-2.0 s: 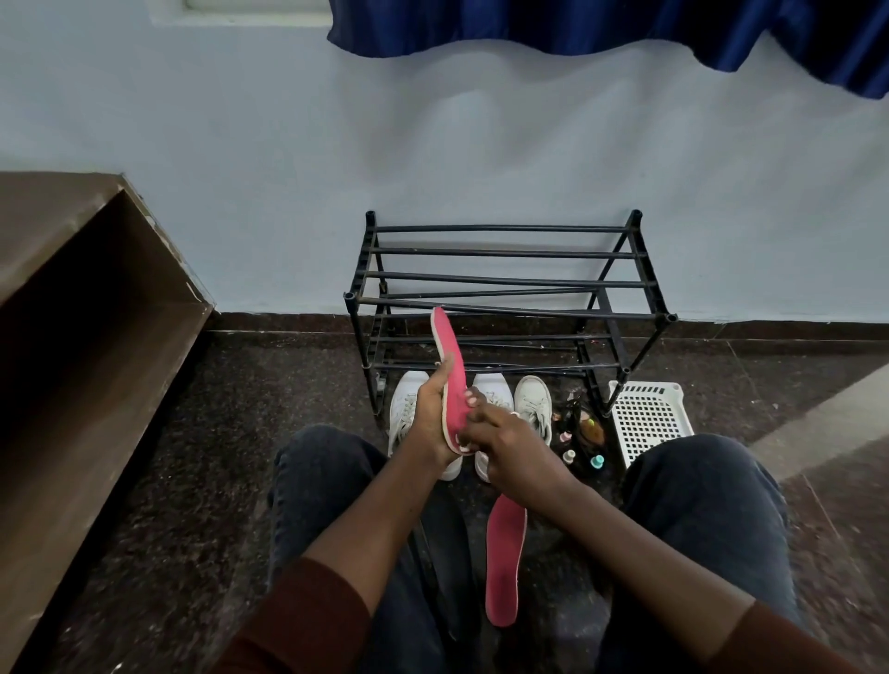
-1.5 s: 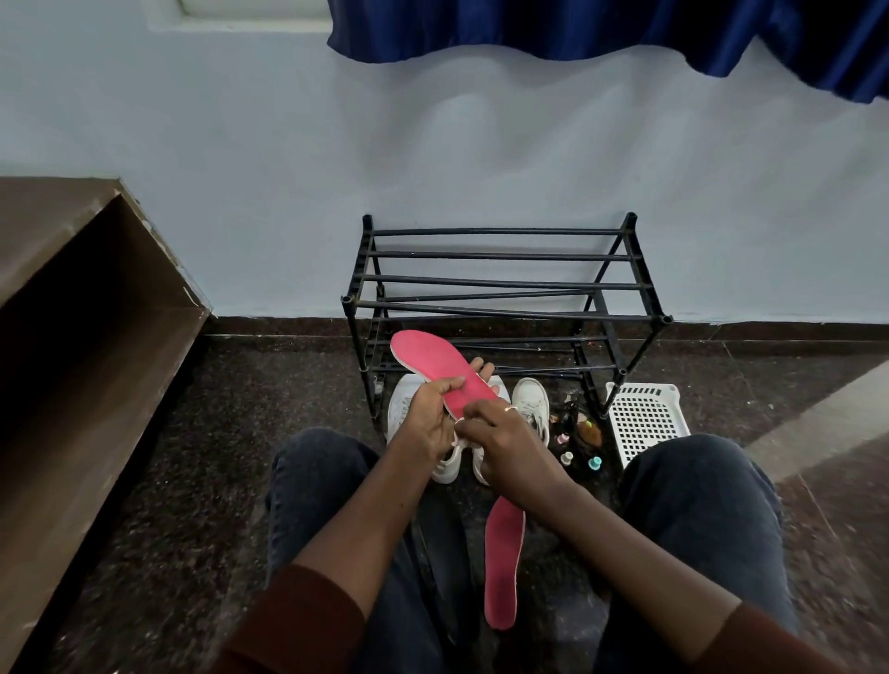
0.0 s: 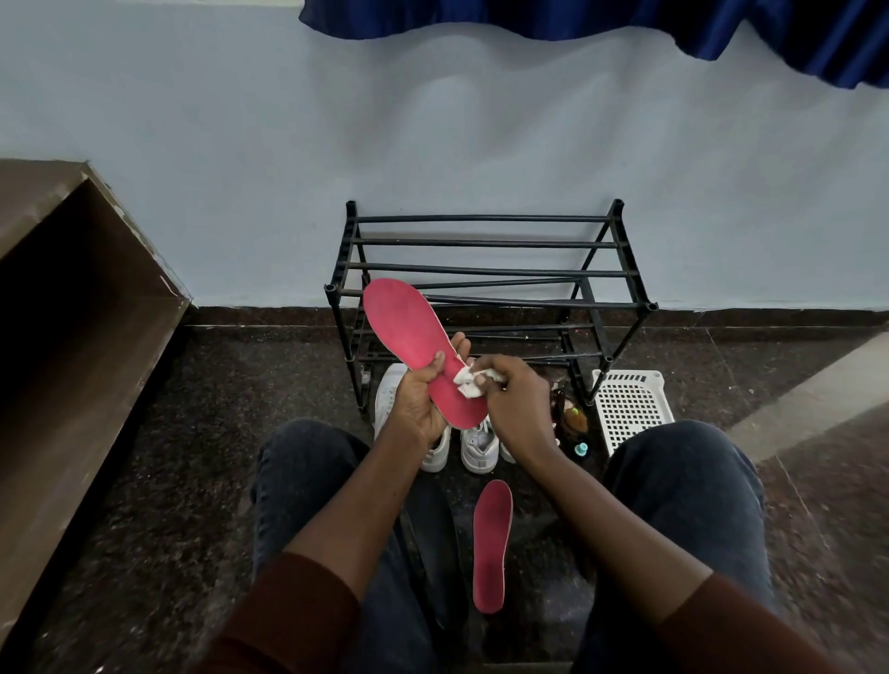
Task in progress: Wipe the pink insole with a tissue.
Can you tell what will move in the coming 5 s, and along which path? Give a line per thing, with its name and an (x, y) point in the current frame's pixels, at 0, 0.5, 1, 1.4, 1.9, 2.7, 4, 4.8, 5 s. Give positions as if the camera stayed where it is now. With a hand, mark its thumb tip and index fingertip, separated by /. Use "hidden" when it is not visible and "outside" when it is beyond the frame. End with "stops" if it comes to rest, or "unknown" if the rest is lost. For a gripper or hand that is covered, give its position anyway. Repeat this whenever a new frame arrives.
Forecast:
pink insole: (424, 350) (434, 352) (454, 391) (465, 405) (464, 422) (467, 416) (467, 400) (474, 416) (486, 413)
crumpled white tissue: (469, 381) (504, 383) (474, 441) (458, 369) (452, 405) (456, 380) (469, 417) (471, 402) (481, 365)
left hand: (449, 353)/(461, 341) (463, 359)/(465, 342) (416, 339)/(470, 347) (440, 350)/(483, 355) (444, 358)/(480, 369) (452, 363)/(485, 371) (450, 357)/(490, 374) (448, 355)/(506, 370) (463, 360)/(510, 375)
right hand: (482, 377)/(469, 368) (513, 377)/(499, 379) (483, 434)/(473, 435) (473, 372)/(456, 353) (467, 409)/(454, 405) (472, 390)/(456, 385) (483, 429)/(467, 421) (483, 408)/(476, 408) (492, 374)/(486, 378)

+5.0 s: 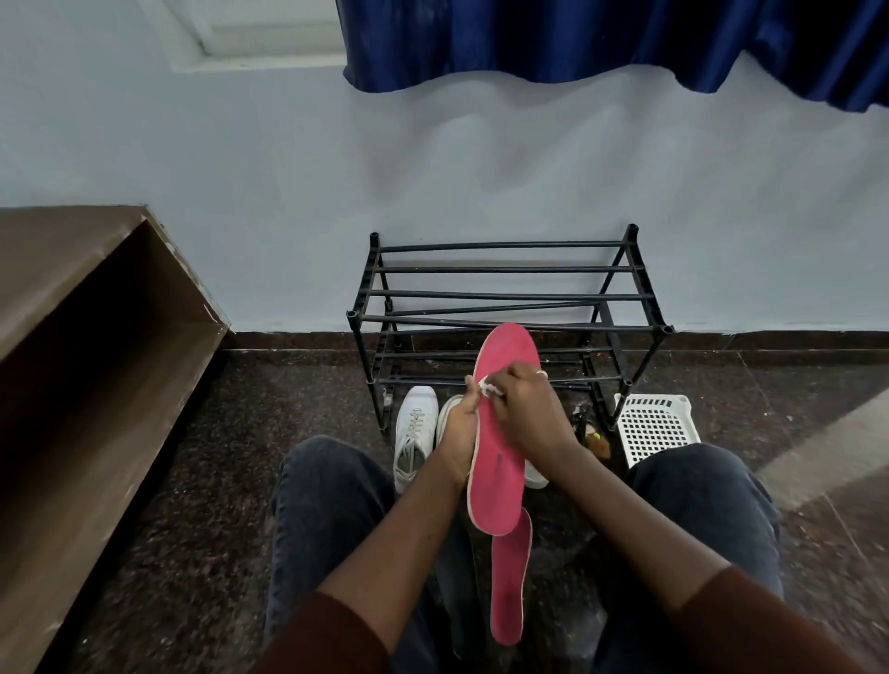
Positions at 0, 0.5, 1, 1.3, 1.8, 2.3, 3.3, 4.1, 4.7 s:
pink insole: (495, 434) (490, 436) (490, 420) (502, 430) (490, 417) (486, 423) (483, 408) (481, 399) (482, 419)
crumpled white tissue: (488, 386) (484, 409) (484, 445) (490, 380) (482, 442) (487, 390) (491, 426) (495, 418) (490, 439)
left hand: (472, 382)/(517, 397) (465, 378)/(510, 398) (459, 373)/(514, 391) (483, 375)/(511, 383) (467, 373)/(513, 391) (457, 372)/(507, 378) (458, 374)/(504, 391) (456, 366)/(504, 375) (456, 383)/(505, 398)
right hand: (498, 395)/(492, 399) (495, 414)/(491, 418) (497, 448)/(487, 451) (499, 377)/(494, 380) (495, 445)/(481, 442) (496, 394)/(492, 392) (504, 434)/(497, 432) (509, 418)/(507, 430) (499, 448)/(496, 455)

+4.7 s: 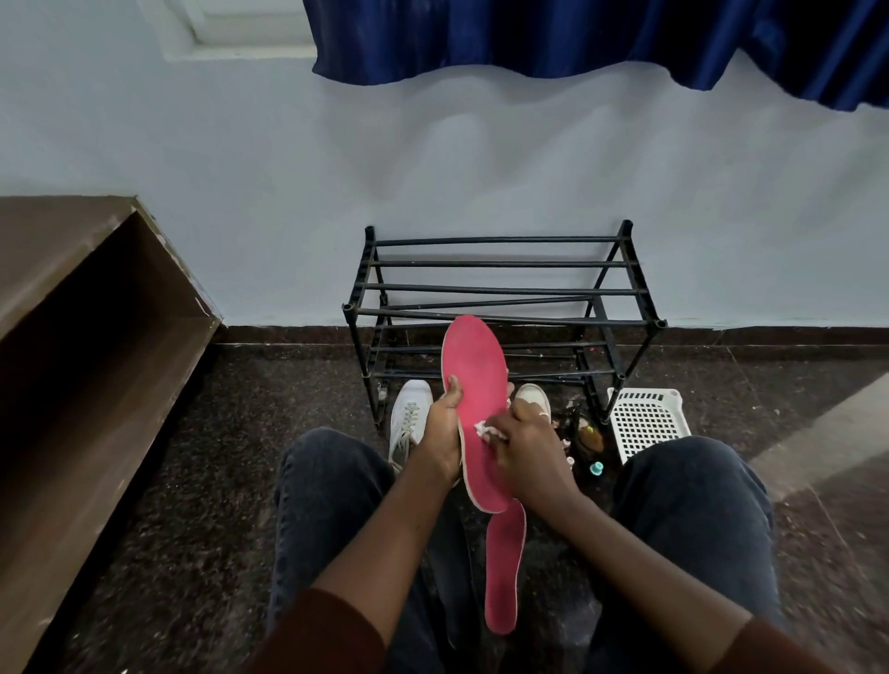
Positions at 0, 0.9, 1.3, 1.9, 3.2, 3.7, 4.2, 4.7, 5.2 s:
pink insole: (479, 411) (493, 432) (475, 447) (484, 456) (494, 473) (492, 472) (491, 471) (484, 466) (492, 467)
crumpled white tissue: (488, 431) (488, 379) (501, 379) (488, 370) (491, 379) (459, 427) (470, 411) (481, 396) (502, 350)
left hand: (453, 376)/(502, 391) (456, 378)/(512, 394) (465, 379)/(504, 388) (472, 366)/(511, 379) (480, 387)/(518, 399) unknown
right hand: (496, 440)/(494, 447) (489, 379)/(489, 374) (494, 379)/(495, 374) (498, 372)/(487, 365) (499, 364)/(500, 372) (466, 417)/(453, 412) (486, 403)/(489, 406) (487, 403)/(476, 393) (506, 365)/(498, 361)

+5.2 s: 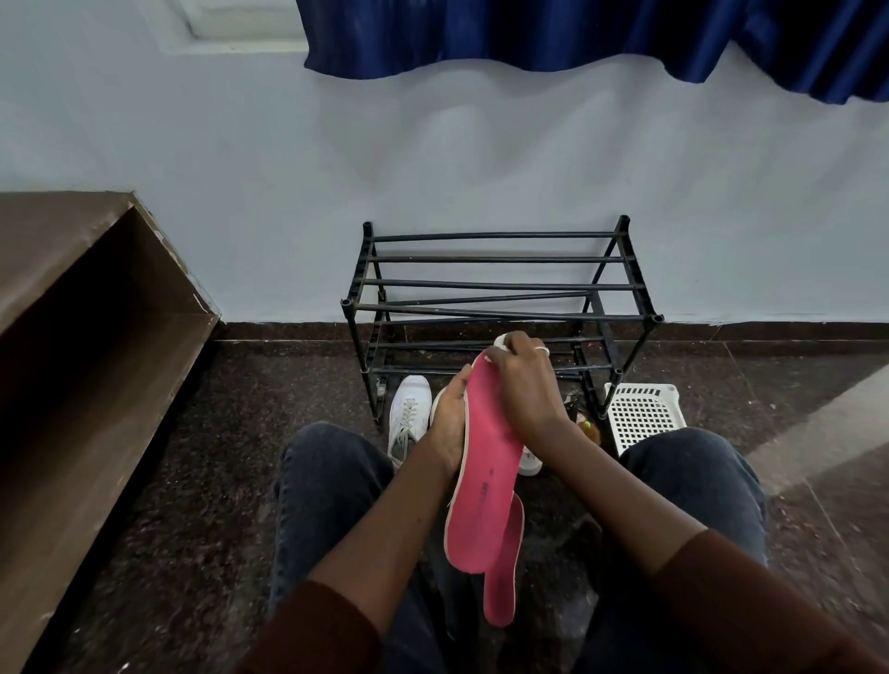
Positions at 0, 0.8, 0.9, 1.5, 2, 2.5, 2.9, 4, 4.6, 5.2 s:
crumpled white tissue: (500, 343) (486, 352) (478, 365) (494, 359) (488, 360) (471, 362) (501, 340) (478, 372) (470, 382) (459, 409)
left hand: (476, 373)/(512, 380) (476, 374)/(507, 383) (476, 366)/(507, 377) (479, 374)/(513, 382) (470, 371)/(506, 376) (473, 371)/(506, 377) (471, 374)/(512, 386) (466, 386)/(501, 390) (460, 384)/(495, 388) (458, 377)/(482, 392)
right hand: (504, 358)/(496, 355) (486, 370)/(480, 375) (478, 385)/(472, 389) (507, 365)/(503, 371) (502, 364)/(491, 351) (484, 377)/(480, 380) (516, 349)/(508, 343) (492, 377)/(489, 377) (486, 405)/(483, 399) (476, 422)/(454, 409)

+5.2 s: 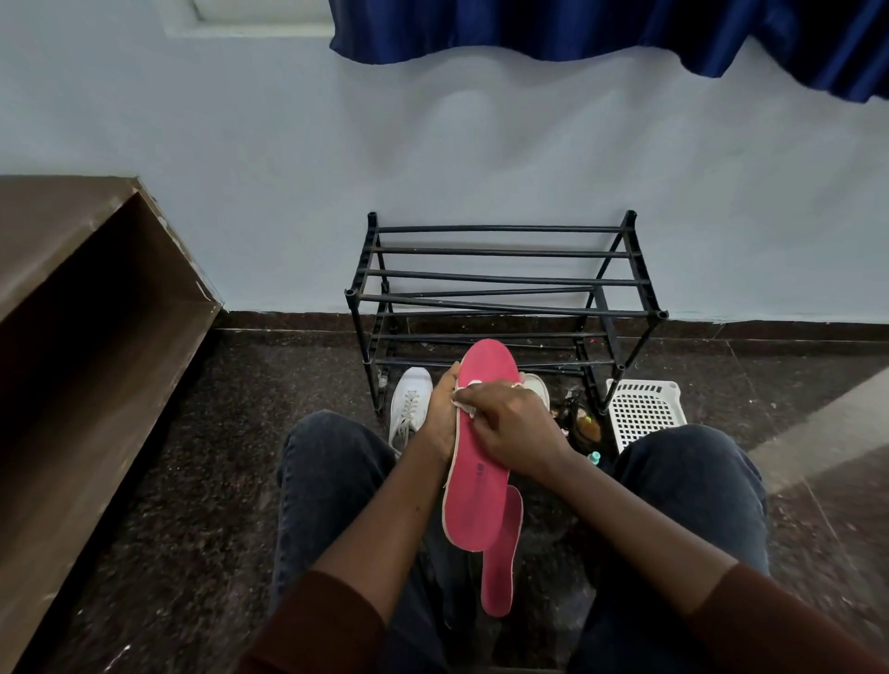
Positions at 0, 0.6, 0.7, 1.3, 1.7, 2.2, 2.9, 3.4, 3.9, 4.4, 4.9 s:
pink insole: (478, 453) (480, 452) (479, 452) (487, 461) (485, 455) (480, 434) (475, 435) (483, 461) (482, 458) (476, 456) (487, 453)
crumpled white tissue: (463, 400) (467, 390) (466, 407) (475, 368) (472, 398) (494, 374) (476, 400) (461, 382) (457, 375) (456, 424) (474, 341)
left hand: (462, 369)/(485, 384) (466, 371)/(500, 383) (460, 373)/(487, 386) (469, 379)/(498, 390) (465, 358)/(508, 387) (447, 363)/(476, 375) (434, 368)/(461, 378) (439, 362)/(501, 378) (468, 368)/(507, 370) (452, 360)/(503, 370) (468, 359)/(506, 369)
right hand: (479, 413)/(458, 400) (485, 390)/(478, 397) (486, 409)/(477, 416) (491, 374)/(490, 379) (483, 405)/(476, 408) (501, 389)/(492, 390) (482, 402)/(477, 397) (476, 399)/(460, 402) (466, 384)/(456, 385) (482, 431)/(460, 438) (480, 353)/(476, 359)

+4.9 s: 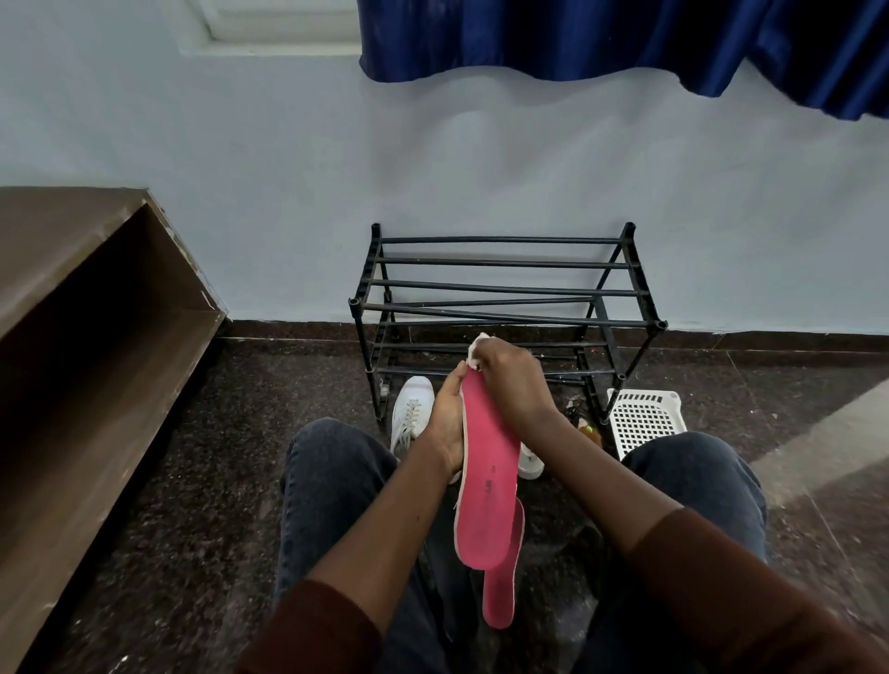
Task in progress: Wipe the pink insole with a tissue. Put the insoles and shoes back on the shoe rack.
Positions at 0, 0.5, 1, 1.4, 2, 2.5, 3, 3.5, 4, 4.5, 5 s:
pink insole: (489, 460) (476, 455) (483, 448) (487, 451) (490, 445) (480, 427) (466, 423) (488, 426) (486, 433) (522, 493) (553, 534)
crumpled white tissue: (476, 349) (454, 420) (468, 372) (467, 380) (480, 394) (485, 365) (504, 466) (458, 352) (498, 463) (555, 505) hidden
left hand: (470, 367)/(507, 377) (441, 354)/(500, 369) (450, 348)/(504, 367) (459, 345)/(500, 373) (465, 364)/(507, 383) (440, 358)/(473, 366) (427, 358)/(454, 370) (432, 338)/(495, 348) (426, 366)/(499, 380) (480, 420)/(525, 445) (542, 518)/(543, 517)
right hand: (482, 361)/(478, 367) (476, 424)/(459, 432) (481, 387)/(474, 396) (484, 392)/(472, 399) (492, 407)/(484, 418) (504, 387)/(482, 381) (522, 476)/(500, 470) (478, 364)/(458, 359) (510, 471)/(496, 473) (549, 485)/(547, 509) (565, 532)/(572, 545)

